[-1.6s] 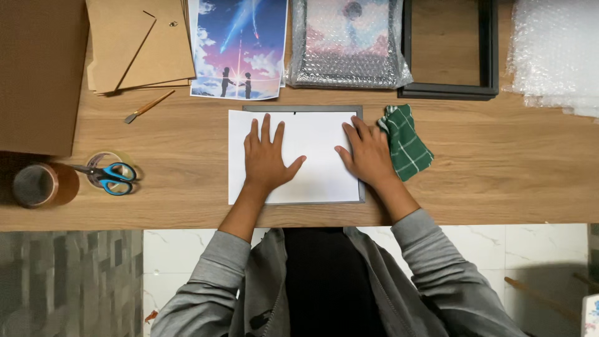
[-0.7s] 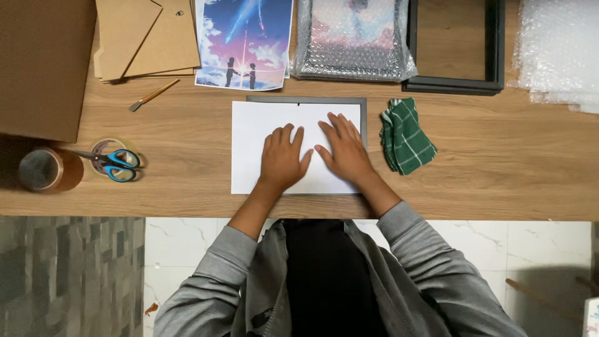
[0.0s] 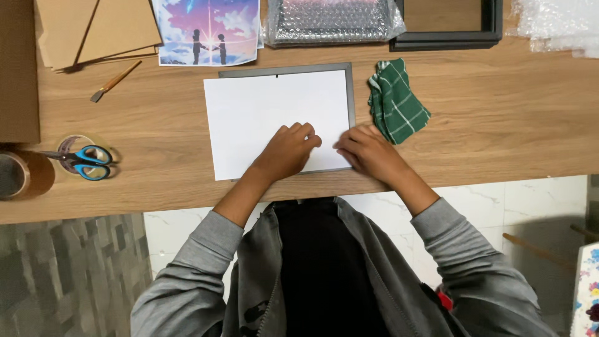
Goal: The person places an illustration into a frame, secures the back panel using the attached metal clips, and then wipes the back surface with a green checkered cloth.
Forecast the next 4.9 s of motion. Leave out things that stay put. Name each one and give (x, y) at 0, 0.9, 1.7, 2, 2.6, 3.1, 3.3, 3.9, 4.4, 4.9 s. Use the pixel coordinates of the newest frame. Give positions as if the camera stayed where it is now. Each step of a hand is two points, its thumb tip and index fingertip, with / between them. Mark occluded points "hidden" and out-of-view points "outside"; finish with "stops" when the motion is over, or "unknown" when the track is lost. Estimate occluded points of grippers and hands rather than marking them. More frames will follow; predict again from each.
left hand: (307, 149)/(314, 147) (319, 167)/(322, 158) (318, 168)/(317, 165) (319, 170)/(324, 166) (315, 163)/(321, 158) (307, 176)/(306, 168) (305, 173)/(305, 171) (270, 177)/(268, 173) stops
right hand: (340, 152)/(339, 149) (344, 167)/(347, 166) (343, 163)/(343, 161) (344, 164)/(338, 164) (328, 168)/(330, 166) (327, 168)/(330, 167) (327, 169)/(333, 167) (324, 171)/(329, 169) (291, 180)/(293, 173) (286, 175)/(291, 172)

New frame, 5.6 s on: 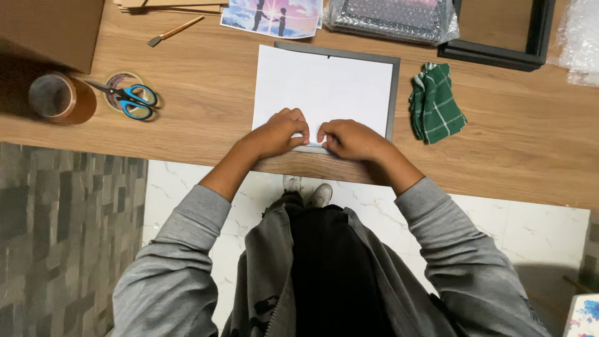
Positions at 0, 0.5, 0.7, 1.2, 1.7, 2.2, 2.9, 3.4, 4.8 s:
left hand: (307, 144)/(303, 141) (295, 151)/(294, 141) (283, 146)/(281, 142) (284, 145)/(276, 143) (274, 148)/(271, 142) (271, 142)/(267, 140) (278, 141)/(269, 138) (277, 140)/(280, 136) (299, 168)/(296, 144)
right hand: (324, 147)/(324, 143) (315, 143)/(317, 142) (313, 144)/(314, 139) (312, 144)/(315, 144) (298, 142)/(304, 142) (297, 144)/(303, 143) (299, 142)/(300, 139) stops

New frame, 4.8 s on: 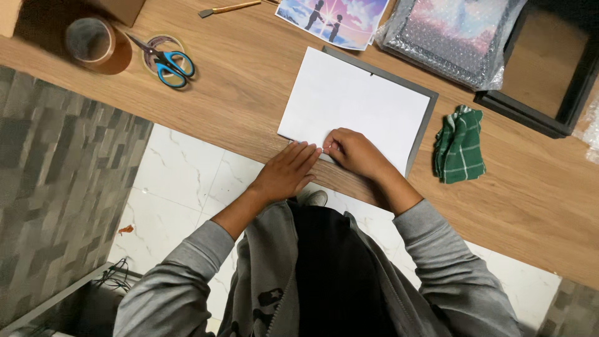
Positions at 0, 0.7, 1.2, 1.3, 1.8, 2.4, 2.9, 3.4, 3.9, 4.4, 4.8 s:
left hand: (317, 175)/(321, 151) (326, 174)/(326, 150) (327, 175)/(332, 153) (329, 178)/(331, 154) (336, 180)/(338, 156) (343, 184)/(346, 159) (350, 189)/(355, 163) (357, 193)/(362, 166) (359, 194)/(368, 167) (360, 195)/(371, 170) (363, 197)/(374, 171)
right hand: (326, 152)/(326, 147) (339, 157)/(339, 154) (349, 160)/(349, 157) (348, 160)/(349, 157) (357, 163)/(358, 160) (361, 164)/(362, 160) (368, 166)/(369, 163) (377, 170)/(380, 168) (387, 173)/(388, 175) stops

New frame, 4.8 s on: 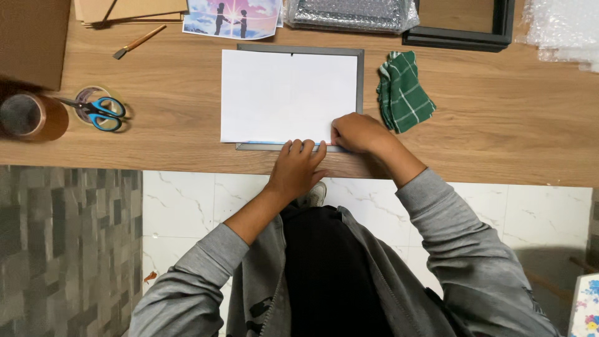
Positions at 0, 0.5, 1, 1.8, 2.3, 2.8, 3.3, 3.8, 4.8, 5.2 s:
left hand: (325, 174)/(322, 145) (331, 178)/(325, 147) (335, 178)/(332, 146) (343, 175)/(338, 147) (349, 175)/(344, 148) (345, 165)/(341, 147) (337, 155)/(331, 147) (336, 155)/(332, 145) (330, 153)/(331, 146) (316, 155)/(311, 146)
right hand: (336, 142)/(338, 141) (343, 143)/(344, 141) (349, 144)/(351, 140) (352, 144)/(352, 142) (353, 145)/(352, 143) (350, 143)/(352, 142) (347, 145)/(347, 144) (344, 144)/(344, 141) (348, 149)/(346, 146) (339, 156)/(340, 148)

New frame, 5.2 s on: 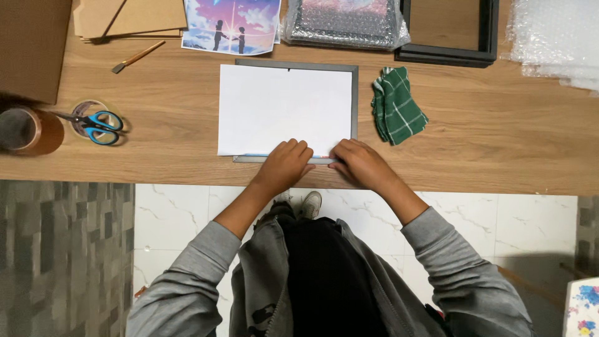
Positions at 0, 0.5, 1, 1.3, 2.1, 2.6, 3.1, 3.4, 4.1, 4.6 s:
illustration print with white back: (285, 112) (284, 113) (282, 113) (280, 114) (275, 113) (268, 112) (269, 114) (272, 117) (279, 119) (279, 119)
left hand: (312, 167)/(306, 157) (306, 166)/(300, 158) (295, 165)/(289, 157) (274, 166)/(267, 157) (255, 164)/(252, 159) (226, 158)/(218, 144) (225, 153)/(218, 149) (228, 150)/(217, 145) (228, 148)/(210, 134) (229, 151)/(215, 138)
right hand: (335, 167)/(335, 159) (320, 169)/(318, 158) (305, 172)/(301, 160) (301, 171)/(296, 159) (273, 170)/(264, 155) (252, 162)/(247, 154) (256, 167)/(240, 155) (259, 169)/(237, 155) stops

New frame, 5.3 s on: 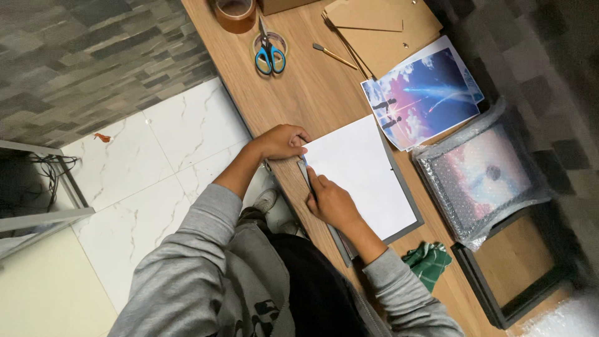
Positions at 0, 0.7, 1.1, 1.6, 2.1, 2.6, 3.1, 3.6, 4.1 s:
left hand: (306, 153)/(310, 144) (305, 163)/(308, 147) (306, 163)/(311, 152) (306, 161)/(313, 154) (311, 164)/(315, 163) (313, 165)/(315, 164) (306, 172)/(311, 167) (308, 184)/(312, 170) (308, 189)/(312, 174)
right hand: (310, 197)/(309, 167) (309, 194)/(306, 166) (354, 148)/(349, 129) (353, 133)/(353, 129) (357, 139)/(357, 138) (330, 170)/(322, 155) (322, 186)/(318, 159) (322, 188)/(317, 162) (317, 175)/(312, 158)

